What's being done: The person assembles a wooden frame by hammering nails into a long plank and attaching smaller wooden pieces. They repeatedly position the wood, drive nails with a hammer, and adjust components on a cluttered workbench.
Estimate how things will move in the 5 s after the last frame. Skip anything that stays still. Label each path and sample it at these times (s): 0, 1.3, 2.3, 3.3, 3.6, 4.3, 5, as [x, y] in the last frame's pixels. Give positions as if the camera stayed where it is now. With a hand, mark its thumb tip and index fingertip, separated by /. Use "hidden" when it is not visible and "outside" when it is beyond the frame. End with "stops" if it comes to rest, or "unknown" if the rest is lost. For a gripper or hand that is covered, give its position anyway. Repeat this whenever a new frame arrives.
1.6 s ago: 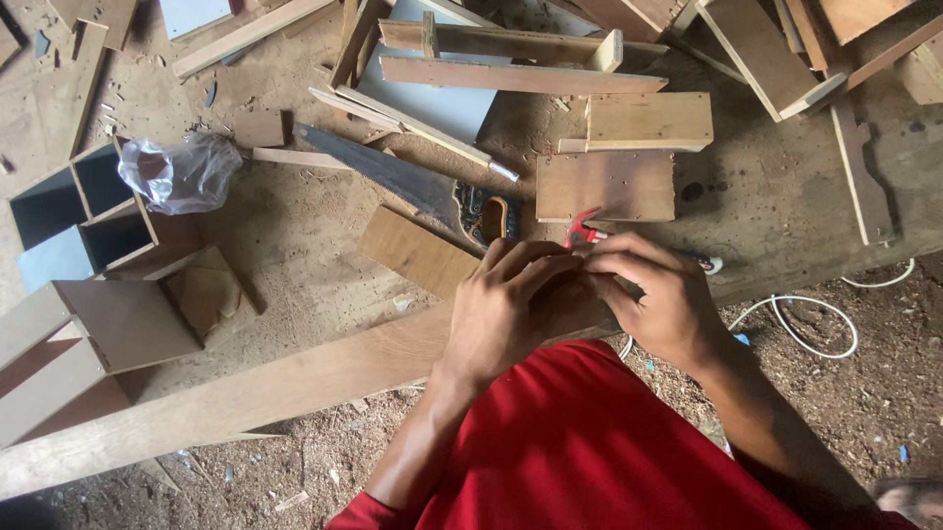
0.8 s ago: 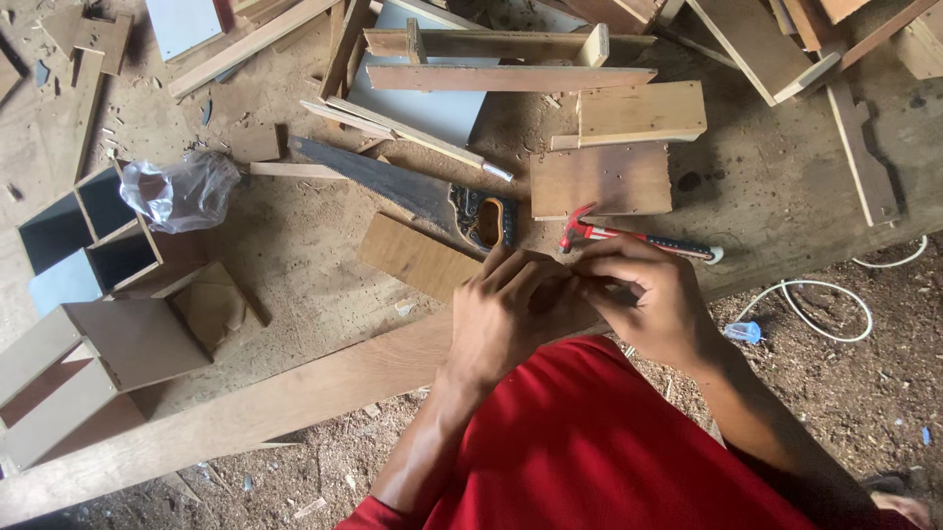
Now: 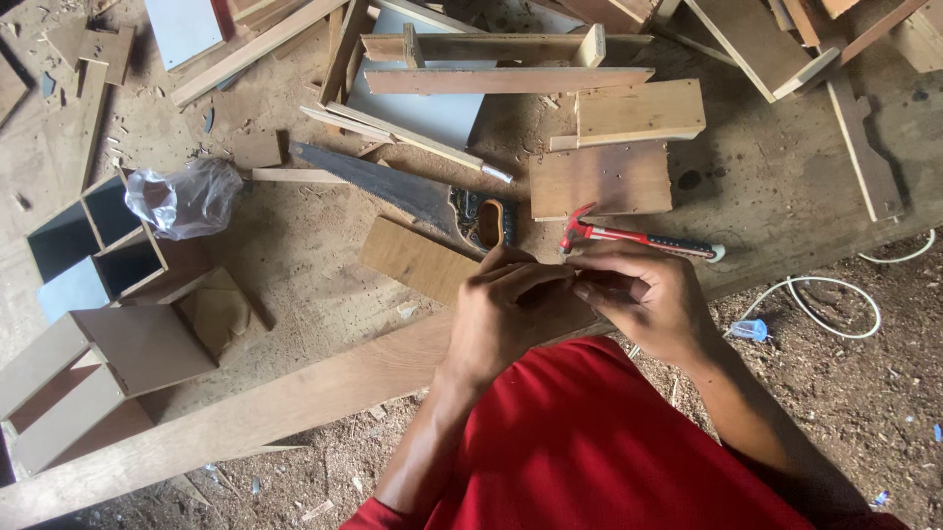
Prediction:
red claw hammer: [626, 237] [616, 249] [655, 279] [683, 282] [681, 274] [678, 273] [682, 289]
long plywood plank frame: [302, 399] [298, 394] [281, 413] stops
left hand: [564, 301]/[564, 267] [562, 292]/[565, 272] [555, 282]/[553, 272] [555, 286]/[554, 266] [553, 291]/[555, 268] [561, 278]/[556, 274] [540, 284]/[559, 266]
right hand: [579, 295]/[572, 262] [616, 260]/[631, 258] [668, 319]/[661, 260] [681, 312]/[699, 290] [687, 316]/[698, 295] [688, 314]/[697, 287] [683, 320]/[694, 291]

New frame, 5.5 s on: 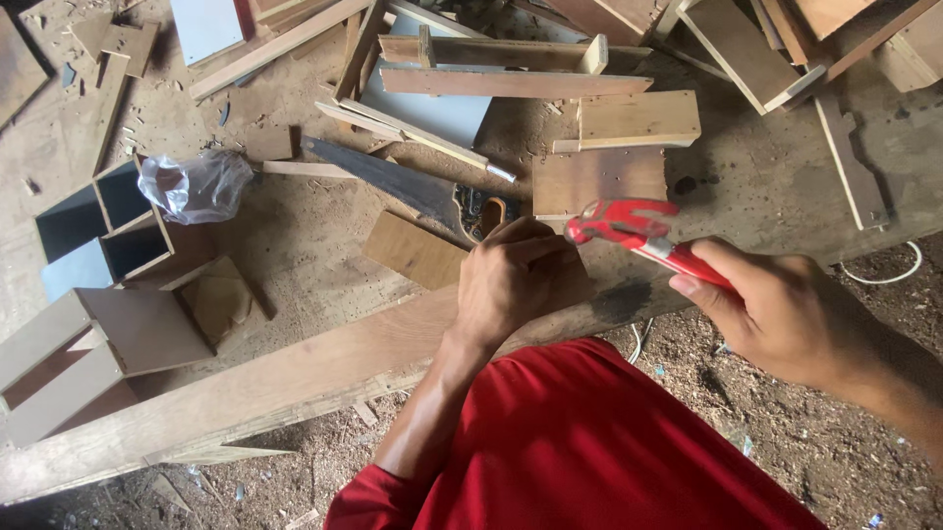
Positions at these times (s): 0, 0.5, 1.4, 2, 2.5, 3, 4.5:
red claw hammer: [666, 253] [660, 262] [660, 227] [657, 261] [681, 240] [673, 231] [676, 246]
left hand: [565, 256]/[570, 245] [564, 260]/[567, 246] [563, 269]/[574, 248] [566, 271]/[562, 256] [560, 273]/[568, 251] [564, 271]/[576, 251] [562, 280]/[571, 247]
right hand: [675, 291]/[679, 269] [676, 297]/[676, 276] [667, 271]/[688, 257] [678, 298]/[688, 277] [681, 276]/[705, 279] [681, 272]/[703, 263] [681, 277]/[687, 273]

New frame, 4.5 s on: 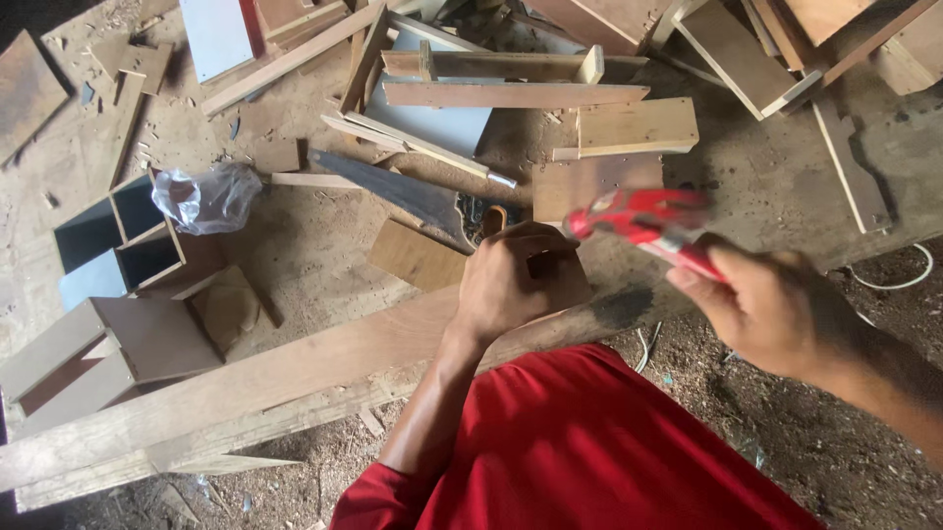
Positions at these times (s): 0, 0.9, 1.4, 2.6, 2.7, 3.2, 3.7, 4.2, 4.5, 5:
red claw hammer: [672, 247] [679, 272] [677, 262] [671, 227] [659, 231] [616, 270] [614, 280] [656, 281] stops
long plywood plank frame: [295, 370] [290, 367] [292, 364] [295, 361] [294, 366] [295, 355] [319, 365] [334, 350] [349, 363] [349, 359]
left hand: [560, 281]/[568, 249] [547, 279]/[561, 242] [558, 271]/[564, 241] [580, 313]/[578, 255] [592, 347]/[593, 252] [572, 312]/[562, 251] [589, 334]/[576, 262] [583, 325]/[596, 252] [568, 308]/[572, 256] [574, 311]/[579, 262]
right hand: [677, 278]/[684, 274] [683, 294]/[691, 296] [688, 294]/[693, 293] [675, 263]/[695, 283] [657, 259]/[674, 277] [616, 289]/[631, 296] [621, 293]/[632, 283] [574, 322]/[574, 259] [563, 326]/[556, 259] [554, 329]/[560, 260]

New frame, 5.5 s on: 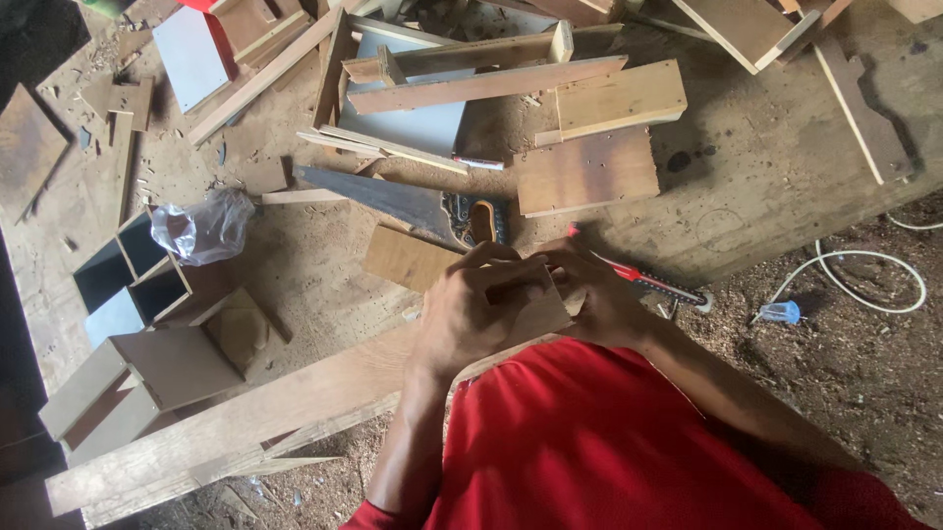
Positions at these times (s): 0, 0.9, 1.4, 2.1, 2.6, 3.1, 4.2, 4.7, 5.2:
red claw hammer: [631, 275] [614, 270] [657, 228] [658, 308] [653, 297] [651, 299] [646, 296] [581, 237] [545, 258]
long plywood plank frame: [312, 397] [296, 397] [285, 396] [286, 405] [283, 406] [283, 406] [278, 402] [284, 401] [293, 404]
left hand: [531, 294]/[541, 262] [530, 293]/[531, 269] [521, 292]/[534, 273] [509, 305]/[528, 256] [514, 300]/[533, 278] [513, 296]/[532, 276] [515, 296]/[525, 278] [565, 354]/[532, 275] [563, 355]/[539, 295]
right hand: [534, 326]/[528, 259] [622, 284]/[635, 272] [677, 265]/[687, 273] [686, 342]/[687, 300] [693, 330]/[696, 296] [690, 331]/[691, 308] [688, 315]/[685, 285] [592, 269]/[597, 278] [566, 318]/[545, 286]

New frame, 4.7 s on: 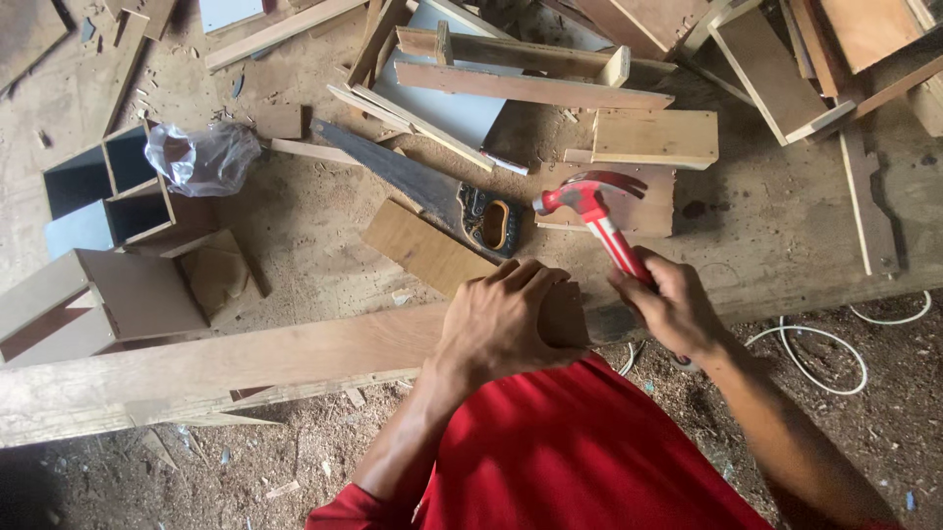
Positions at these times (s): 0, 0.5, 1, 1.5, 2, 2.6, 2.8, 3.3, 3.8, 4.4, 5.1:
red claw hammer: [613, 243] [573, 256] [577, 261] [665, 292] [639, 317] [625, 257] [590, 279] [588, 270] [582, 256] [586, 260] [569, 264]
long plywood plank frame: [287, 353] [292, 357] [293, 357] [289, 348] [284, 352] [281, 359] [282, 358] [291, 361] [285, 357] [286, 371] [286, 372]
left hand: [584, 357]/[564, 272] [580, 357]/[566, 293] [582, 321]/[566, 281] [535, 271]/[527, 244] [518, 290]/[504, 229] [592, 360]/[560, 279] [582, 357]/[565, 278] [574, 346]/[568, 283] [575, 339]/[564, 267] [584, 345]/[567, 273] [531, 359]/[522, 284]
right hand: [618, 277]/[619, 287] [581, 320]/[567, 284] [576, 352]/[574, 284] [691, 332]/[705, 317] [677, 345]/[677, 319] [623, 335]/[630, 293] [582, 361]/[575, 280] [574, 350]/[574, 286] [579, 344]/[569, 274] [574, 341]/[565, 271] [600, 335]/[582, 284]

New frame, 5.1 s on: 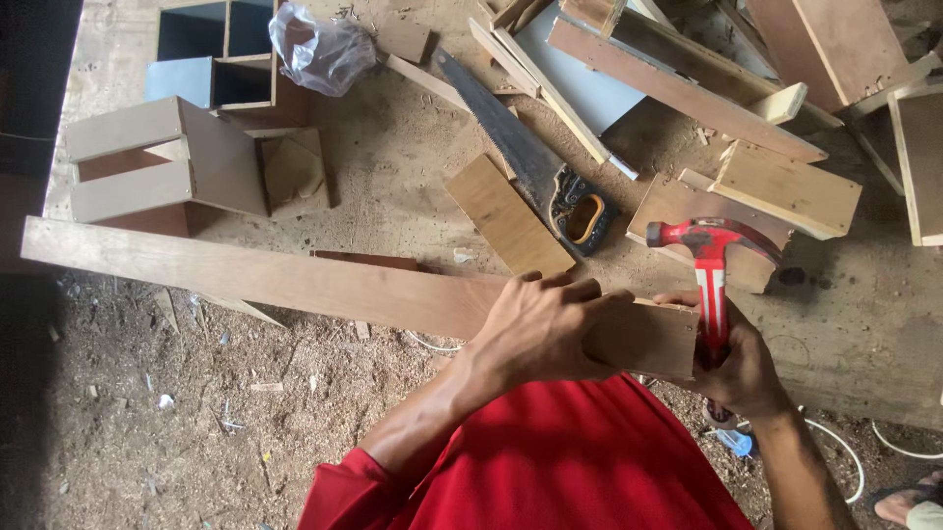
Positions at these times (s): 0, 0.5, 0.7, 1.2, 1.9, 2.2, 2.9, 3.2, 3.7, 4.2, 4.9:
red claw hammer: [712, 294] [710, 300] [720, 302] [681, 294] [667, 267] stops
long plywood plank frame: [354, 291] [353, 293] [354, 295] [369, 293] [367, 273] stops
narrow two-slat wooden rack: [685, 74] [685, 74] [685, 74] [685, 74] [685, 74] [685, 74] [719, 46] [710, 53] [652, 106] [642, 92] [530, 144]
wooden drawer with pale blue bottom: [582, 74] [582, 74] [582, 74] [582, 74] [582, 74] [582, 74] [582, 74] [588, 35] [545, 30] [553, 24] [553, 24]
left hand: [610, 368]/[628, 292] [604, 376]/[622, 306] [615, 377]/[625, 307] [650, 391]/[673, 303] [650, 376]/[662, 307] [646, 374]/[660, 310] [626, 345]/[651, 305] [621, 326]/[666, 303] [614, 339]/[660, 310] [650, 379]/[661, 315] [661, 376]/[668, 308]
right hand: [668, 365]/[670, 309] [670, 364]/[666, 313] [674, 356]/[661, 308] [673, 323]/[682, 313] [667, 163]/[671, 165] [657, 168]/[659, 165] [680, 100]/[679, 88] [617, 121]/[618, 129] [537, 157]/[554, 121] [631, 135]/[656, 55] [507, 193]/[493, 150]

